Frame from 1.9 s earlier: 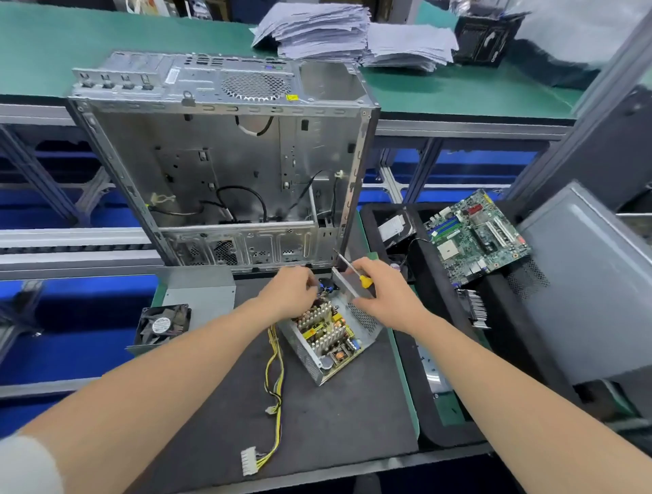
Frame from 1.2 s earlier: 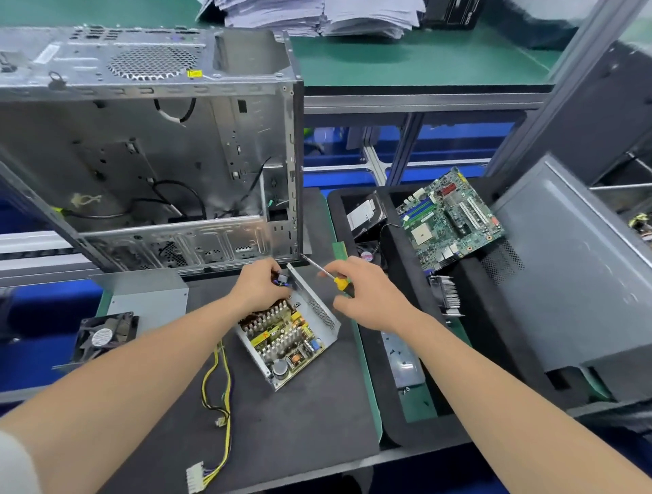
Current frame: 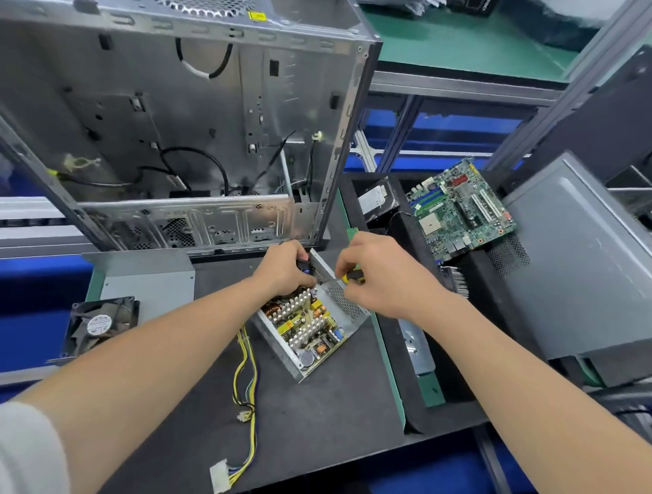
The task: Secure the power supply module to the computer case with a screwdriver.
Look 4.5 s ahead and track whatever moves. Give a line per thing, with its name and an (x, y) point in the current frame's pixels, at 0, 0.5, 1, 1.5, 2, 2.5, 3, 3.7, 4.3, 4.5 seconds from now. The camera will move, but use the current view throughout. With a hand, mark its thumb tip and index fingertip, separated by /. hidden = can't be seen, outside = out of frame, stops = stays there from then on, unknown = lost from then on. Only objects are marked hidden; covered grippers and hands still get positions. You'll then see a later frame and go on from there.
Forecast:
yellow and black screwdriver: (348, 277) (334, 275) (332, 275) (329, 274) (326, 275) (324, 274) (323, 274) (317, 276) (318, 270) (316, 279)
right hand: (351, 280)/(338, 276) (340, 278)/(328, 275) (338, 276)/(324, 274) (335, 275)/(319, 275) (332, 275)/(315, 274) (336, 272)/(317, 276) (326, 271)/(315, 269) (323, 271)/(314, 262) (322, 271)/(315, 260) (331, 266)/(316, 262)

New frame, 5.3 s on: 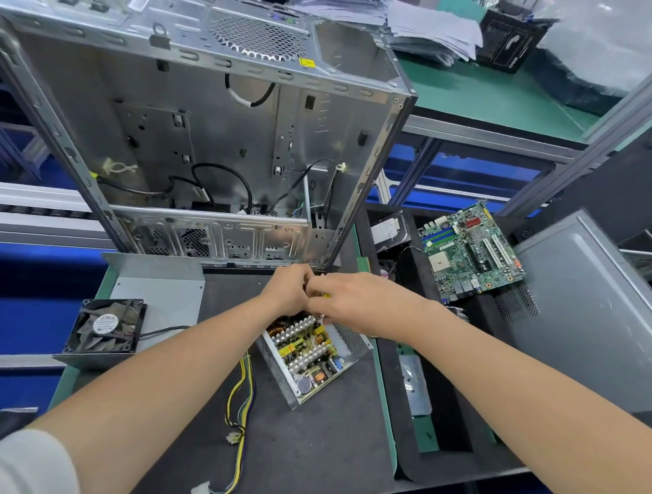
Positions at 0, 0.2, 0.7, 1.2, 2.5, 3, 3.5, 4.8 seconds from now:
left hand: (307, 299)/(310, 289) (318, 310)/(313, 288) stops
right hand: (340, 312)/(325, 308) (338, 299)/(321, 293) (323, 289)/(331, 277) (331, 295)/(321, 283) (316, 277)/(337, 278) (325, 287)/(320, 273) (320, 301)/(315, 279) (319, 276)/(327, 266)

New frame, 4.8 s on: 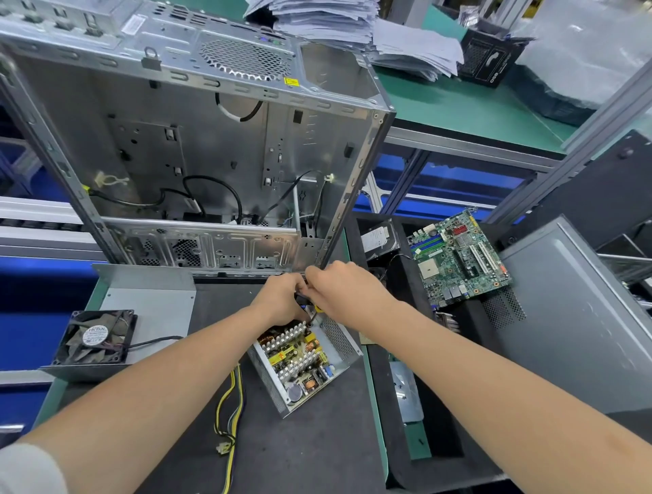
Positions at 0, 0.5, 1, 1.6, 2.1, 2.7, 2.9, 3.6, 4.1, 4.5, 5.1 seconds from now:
yellow and black screwdriver: (316, 309) (314, 313) (312, 318) (315, 316) (314, 310) (315, 310) (314, 315) (314, 315) (320, 308) (314, 306) (376, 302)
right hand: (309, 284)/(317, 274) (324, 311)/(309, 297) (304, 296)/(317, 289) (316, 288)/(326, 283) (326, 303)/(311, 295) (327, 299)/(306, 289) (308, 291)/(316, 280) (311, 297)/(306, 278) (330, 307)/(316, 298) (316, 302)/(312, 291) (367, 290)/(375, 296)

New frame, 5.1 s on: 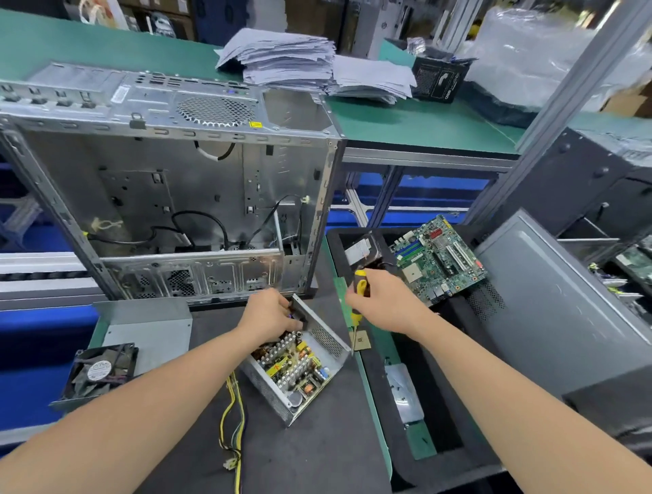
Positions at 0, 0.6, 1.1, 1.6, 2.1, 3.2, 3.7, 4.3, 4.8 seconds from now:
open metal power supply module with yellow cables: (297, 364) (293, 374) (287, 386) (283, 359) (302, 360) (308, 362) (299, 363) (271, 366) (271, 366)
yellow and black screwdriver: (358, 306) (359, 356) (391, 326) (377, 328) (324, 295) (348, 305) (318, 296) (286, 303) (295, 304)
left hand: (304, 326)/(288, 309) (298, 323)/(299, 313) (322, 323)/(299, 308) (290, 317)/(287, 290) (286, 301)/(295, 298) (264, 323)/(254, 334) (249, 329)/(246, 329) (242, 297)/(266, 305) (248, 331)/(267, 310)
right hand: (348, 295)/(356, 300) (345, 350)/(348, 347) (376, 314)/(376, 317) (357, 320)/(360, 323) (299, 307)/(303, 305) (326, 312)/(325, 310) (297, 310)/(304, 305) (253, 323)/(270, 316) (265, 303)/(271, 310)

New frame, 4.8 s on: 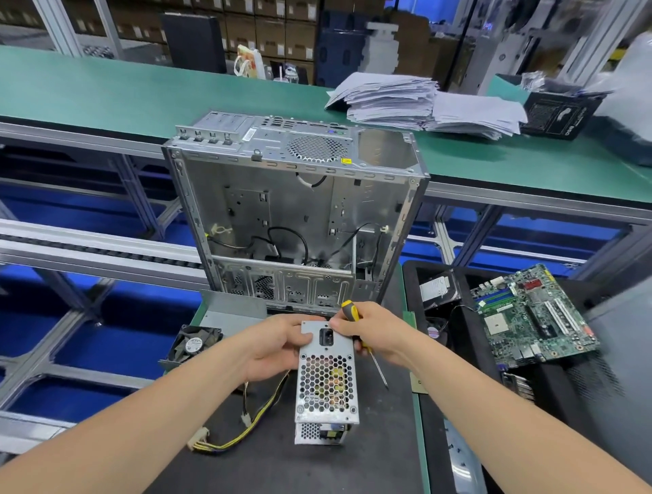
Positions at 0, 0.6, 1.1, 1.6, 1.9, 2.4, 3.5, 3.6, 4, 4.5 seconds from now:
yellow and black screwdriver: (358, 328) (358, 329) (358, 329) (360, 330) (358, 328) (365, 325) (526, 406) (532, 418) (542, 422) (536, 405)
left hand: (311, 343)/(331, 328) (311, 343)/(324, 325) (310, 345)/(325, 320) (324, 338)/(332, 320) (318, 342)/(330, 318) (321, 333)/(334, 318) (457, 401)/(464, 406) (455, 409)/(462, 413) (439, 409)/(447, 414) (457, 395)/(465, 393)
right hand: (330, 320)/(335, 329) (329, 320)/(336, 330) (328, 321)/(336, 329) (329, 319)/(336, 329) (327, 320)/(339, 328) (334, 315)/(344, 330) (522, 402)/(517, 398) (527, 413)/(524, 407) (543, 423)/(535, 412) (538, 407)/(529, 395)

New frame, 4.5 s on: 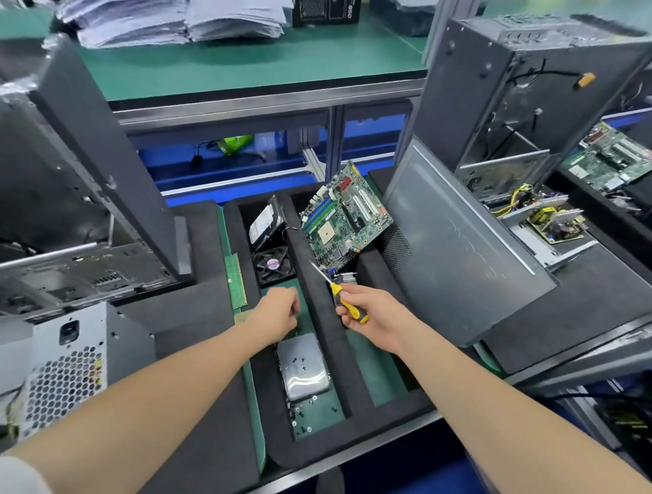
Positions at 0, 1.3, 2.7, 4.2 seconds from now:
open metal power supply module with yellow cables: (79, 362) (79, 362) (79, 362) (81, 378)
yellow and black screwdriver: (340, 295) (114, 273) (100, 253) (86, 258)
small screw: hidden (52, 267) (47, 282) (35, 305)
left hand: (285, 316)/(294, 310) (42, 273)/(35, 263) (26, 270)/(46, 267) (65, 336)/(94, 327)
right hand: (339, 297)/(336, 289) (129, 280)/(110, 267) (107, 235)/(117, 235) (86, 235)/(94, 234)

